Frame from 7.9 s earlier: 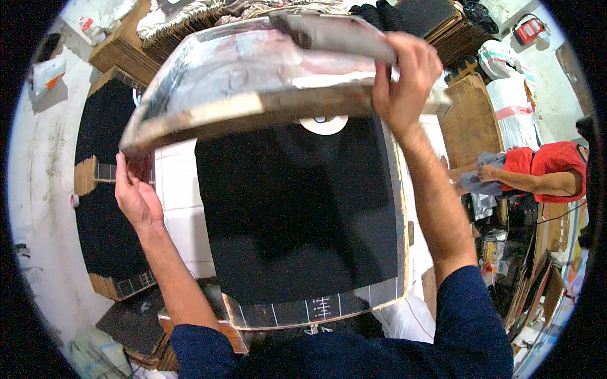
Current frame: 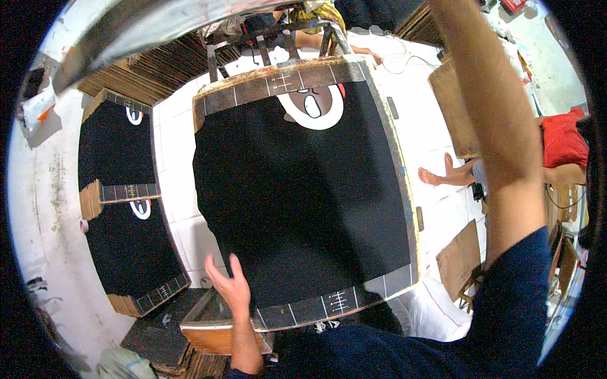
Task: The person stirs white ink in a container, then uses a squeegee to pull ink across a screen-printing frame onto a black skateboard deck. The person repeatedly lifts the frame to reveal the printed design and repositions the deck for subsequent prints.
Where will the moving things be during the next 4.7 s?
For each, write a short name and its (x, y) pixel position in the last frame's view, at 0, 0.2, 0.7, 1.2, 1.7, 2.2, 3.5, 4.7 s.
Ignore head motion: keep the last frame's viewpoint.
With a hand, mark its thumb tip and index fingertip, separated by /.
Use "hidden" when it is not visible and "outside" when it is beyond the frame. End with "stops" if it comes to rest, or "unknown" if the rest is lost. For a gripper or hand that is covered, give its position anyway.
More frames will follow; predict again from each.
dark wooden squeegee: hidden (325, 18) (433, 84) (351, 89) (350, 77) (338, 99) (331, 133) (330, 137)
wooden screen-printing frame: (161, 19) (264, 67) (278, 107) (277, 107) (277, 110) stops
left hand: (230, 257)/(209, 252) (169, 182)/(191, 155) (226, 183)/(243, 195) (272, 188)/(256, 168) (261, 189)/(254, 171) (268, 191)/(254, 172) (261, 193)/(247, 176) (264, 198)/(251, 182)

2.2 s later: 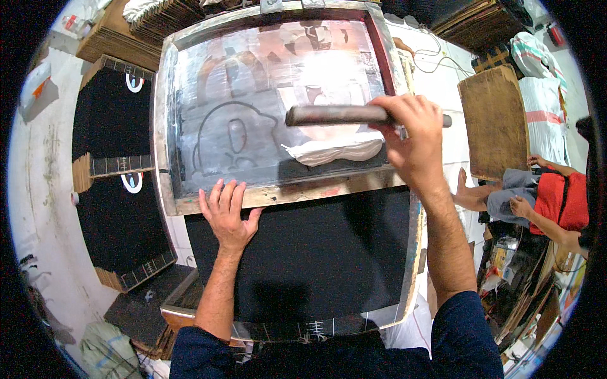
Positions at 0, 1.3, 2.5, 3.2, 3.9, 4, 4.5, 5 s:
dark wooden squeegee: (360, 116) (341, 158) (339, 162) (341, 149) (340, 130) (335, 103) (335, 105) (342, 138)
left hand: (257, 205)/(241, 183) (247, 208)/(232, 187) (250, 214)/(236, 196) (256, 205)/(238, 182) (263, 205)/(247, 183) stops
right hand: (383, 128)/(375, 104) (342, 168)/(337, 149) (350, 172)/(335, 155) (344, 150)/(341, 143) (347, 137)/(344, 124) (339, 110)/(341, 96) (340, 108)/(337, 100) (347, 137)/(343, 132)

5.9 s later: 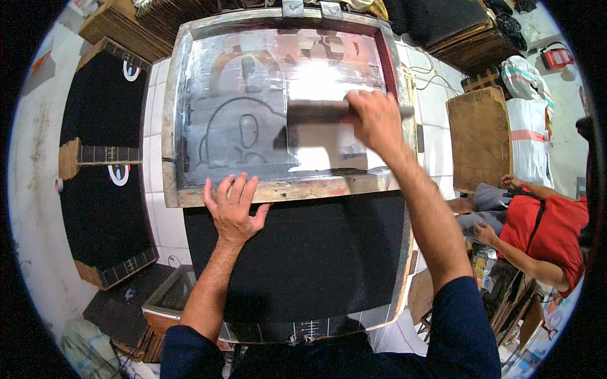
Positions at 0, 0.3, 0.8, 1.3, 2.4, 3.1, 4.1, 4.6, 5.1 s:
dark wooden squeegee: (349, 111) (344, 92) (346, 89) (343, 82) (346, 167) (348, 167) (346, 106) (348, 142) (383, 152)
left hand: (265, 203)/(254, 178) (267, 203)/(255, 179) (266, 203)/(254, 179) (262, 203)/(252, 179) (261, 203)/(251, 178) (255, 201)/(252, 177) (261, 203)/(255, 181) (260, 203)/(255, 183) (228, 199)/(217, 157)
right hand: (355, 114)/(350, 104) (351, 97)/(349, 88) (352, 94)/(349, 83) (351, 83)/(346, 77) (353, 170)/(348, 163) (358, 168)/(350, 157) (352, 114)/(352, 96) (362, 151)/(356, 136) (371, 160)/(412, 120)

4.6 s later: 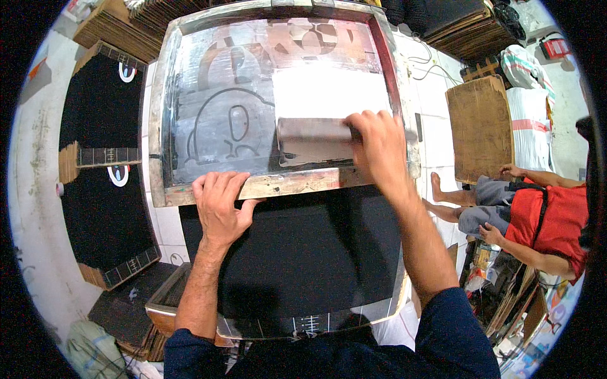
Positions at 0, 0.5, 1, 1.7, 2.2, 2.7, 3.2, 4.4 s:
dark wooden squeegee: (341, 131) (374, 137) hidden hidden hidden (343, 153) (337, 62) (341, 160)
left hand: (253, 197)/(246, 176) (214, 193)/(199, 149) (262, 177)/(247, 145) (265, 200)/(248, 176) (243, 174)/(227, 149) (220, 183)/(239, 184) (251, 196)/(241, 172) (248, 199)/(240, 173)
right hand: (357, 140)/(349, 124) (362, 146)/(404, 101) outside unknown

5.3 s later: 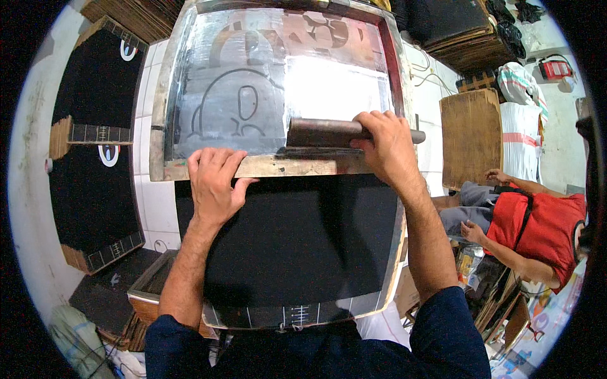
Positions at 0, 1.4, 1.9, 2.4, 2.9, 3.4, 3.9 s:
wooden screen-printing frame: (283, 83) outside outside outside outside outside outside
board with black printed fabric: hidden hidden hidden hidden (176, 166) (82, 235) (115, 264)
right hand: (361, 139)/(359, 123) outside unknown

